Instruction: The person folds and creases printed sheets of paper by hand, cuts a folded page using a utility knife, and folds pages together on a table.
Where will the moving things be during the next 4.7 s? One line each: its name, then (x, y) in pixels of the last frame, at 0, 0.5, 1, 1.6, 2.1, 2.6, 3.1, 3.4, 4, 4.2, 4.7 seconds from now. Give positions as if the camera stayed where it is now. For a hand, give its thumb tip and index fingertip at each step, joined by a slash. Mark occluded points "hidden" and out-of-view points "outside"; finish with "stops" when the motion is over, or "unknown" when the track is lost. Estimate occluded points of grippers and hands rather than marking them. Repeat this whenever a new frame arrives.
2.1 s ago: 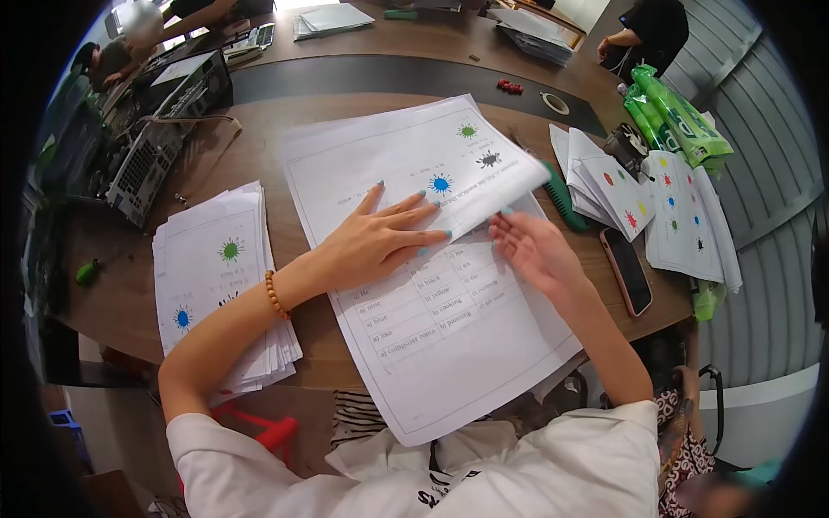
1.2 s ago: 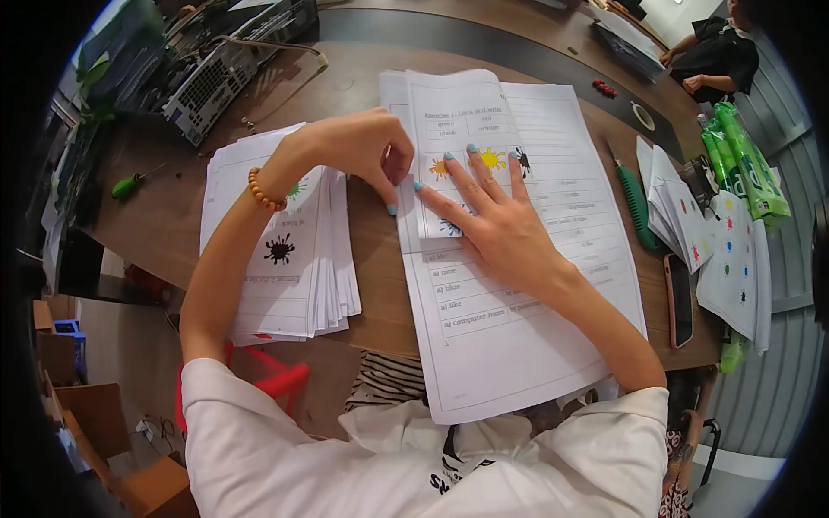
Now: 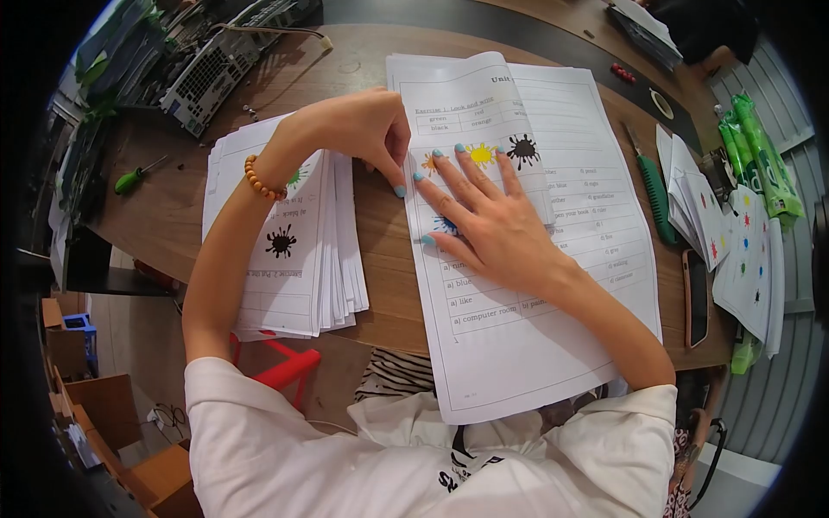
worksheet with colorful paint splats: (469, 145) (474, 142) (473, 150) (488, 162) (525, 139) (678, 185) stops
worksheet with word table and text exercises: (531, 265) (531, 265) (531, 265) (531, 265) (531, 265) (528, 238) (515, 233) (509, 230) (491, 134) (488, 135) (518, 132)
left hand: (394, 182)/(385, 167) (487, 198)/(467, 118) (484, 229)/(468, 123) (486, 238)/(470, 126) (499, 211)/(487, 90) (469, 175)/(454, 111) (447, 124)/(433, 98) (447, 118)/(442, 103) (489, 219)/(511, 157) (481, 211)/(499, 154) (483, 193)/(502, 149)

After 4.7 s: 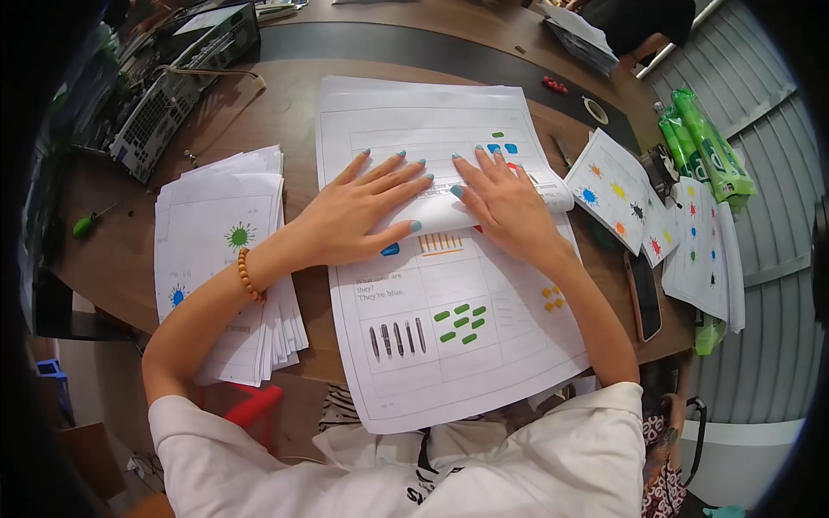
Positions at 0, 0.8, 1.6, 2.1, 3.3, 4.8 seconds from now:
left hand: (407, 225)/(424, 180) (405, 213)/(431, 176) (331, 106)/(324, 102) (334, 103)/(332, 105) (342, 127)/(335, 100) (344, 108)/(328, 113)
right hand: (463, 191)/(461, 160) (454, 199)/(463, 154) (459, 200)/(468, 159) (463, 199)/(469, 162) (469, 231)/(467, 180) (380, 308)/(370, 238)

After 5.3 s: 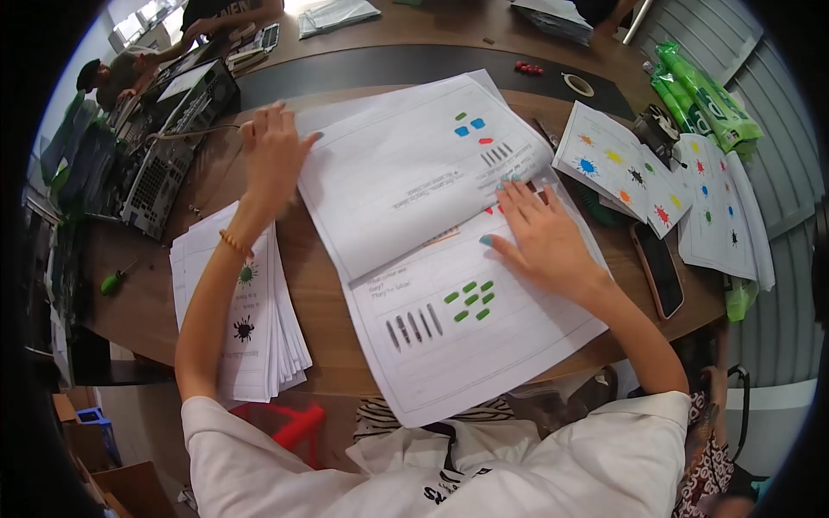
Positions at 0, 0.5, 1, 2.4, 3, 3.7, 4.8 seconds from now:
worksheet with word table and text exercises: (417, 175) (413, 173) (415, 174) (370, 185) (365, 193) (382, 169) (398, 127)
left hand: (311, 132)/(295, 118) (430, 239)/(459, 220) (412, 204)/(429, 191) (311, 163)/(291, 194) (307, 178)/(302, 191) (315, 149)/(322, 157) (360, 196)/(369, 168)
right hand: (491, 238)/(507, 189) (531, 200)/(555, 168) (342, 340)/(353, 272) (431, 221)/(378, 209) (405, 269)/(367, 257) (459, 180)/(442, 189) (463, 177)/(457, 172)

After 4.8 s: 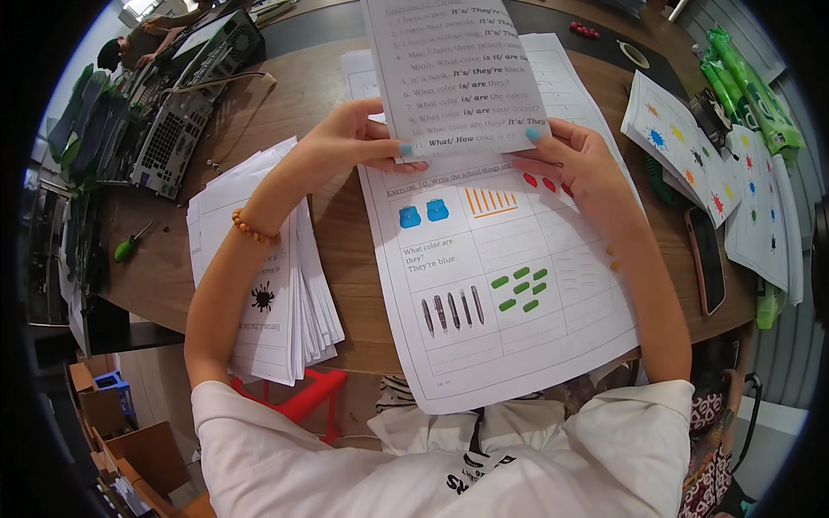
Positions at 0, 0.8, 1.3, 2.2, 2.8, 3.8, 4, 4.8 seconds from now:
worksheet with word table and text exercises: (456, 71) (445, 70) (478, 98) (472, 126) (451, 133) (605, 33) (681, 121) (681, 121)
worksheet with school supply pictures: (499, 220) (499, 220) (499, 220) (499, 220) (499, 220) (499, 220) (499, 220) (483, 213)
left hand: (409, 145)/(418, 115) (393, 142)/(402, 113) (413, 184)/(426, 159) (481, 239)/(519, 211) (477, 228)/(518, 194) (434, 142)/(424, 69) (412, 111)/(406, 63) (369, 88)/(391, 79)
right hand: (530, 134)/(519, 128) (545, 135)/(523, 131) (545, 135)/(533, 132) (547, 216)/(525, 182) (507, 73)/(494, 55) (670, 120)/(655, 134) (651, 189)/(623, 193) (565, 383)/(552, 367)

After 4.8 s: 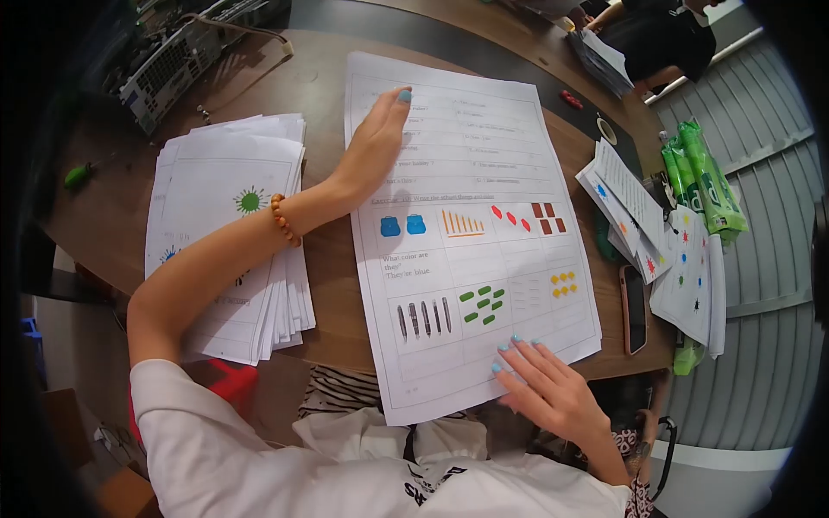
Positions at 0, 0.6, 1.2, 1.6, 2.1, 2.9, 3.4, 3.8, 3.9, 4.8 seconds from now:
worksheet with school supply pictures: (466, 233) (453, 238) (444, 149) (438, 147) (437, 146) (435, 147) (438, 139) (443, 145) (441, 142) (435, 142)
left hand: (406, 95)/(417, 93) (380, 50)/(396, 61) (379, 51)/(375, 36) (437, 181)/(429, 131) (422, 175)/(412, 129) (423, 170)/(434, 135) (420, 183)/(430, 137) (418, 178)/(430, 135) (416, 178)/(428, 137) (426, 147)/(422, 135)
right hand: (515, 392)/(507, 375) (560, 374)/(556, 367) (459, 88)/(452, 85) (442, 85)/(439, 79) (433, 79)/(428, 75) (435, 78)/(427, 77) (439, 91)/(451, 65) (475, 256)/(484, 209) (510, 249)/(525, 212) (522, 227)/(539, 201)

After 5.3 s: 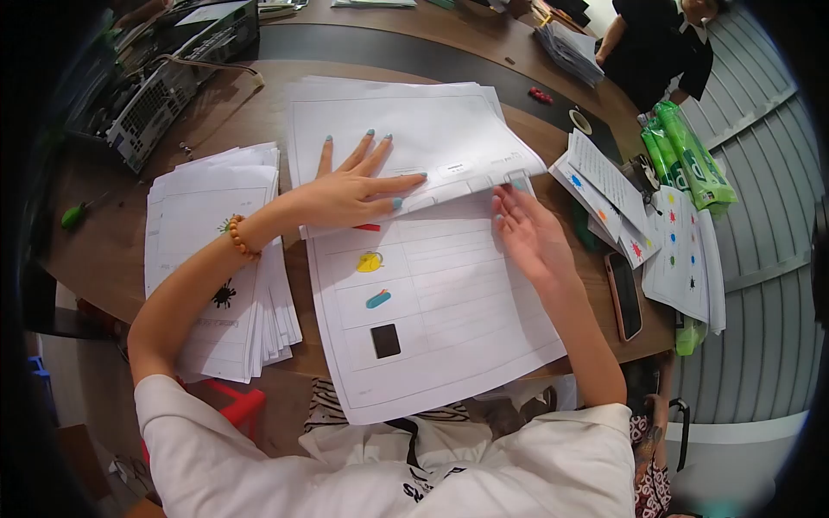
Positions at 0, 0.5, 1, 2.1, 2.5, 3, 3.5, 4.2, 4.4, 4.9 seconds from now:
worksheet with school supply pictures: (408, 153) (380, 154) (359, 163) (434, 182) (423, 194) (424, 194) (424, 196) (426, 194) (424, 194) (432, 192)
left hand: (393, 207)/(417, 180) (349, 158)/(362, 154) (319, 154)/(283, 163) (401, 241)/(413, 225) (398, 259)/(429, 232) (405, 279)/(425, 264) (405, 278)/(421, 263) (404, 275)/(424, 263) (405, 274)/(423, 261) (413, 275)/(417, 255)
right hand: (516, 191)/(496, 185) (448, 210)/(415, 189) (405, 227)/(368, 209) (510, 215)/(475, 196) (492, 233)/(461, 219) (478, 243)/(454, 223) (503, 249)/(464, 219) (425, 139)/(426, 118) (427, 134)/(425, 108) (552, 298)/(545, 269)

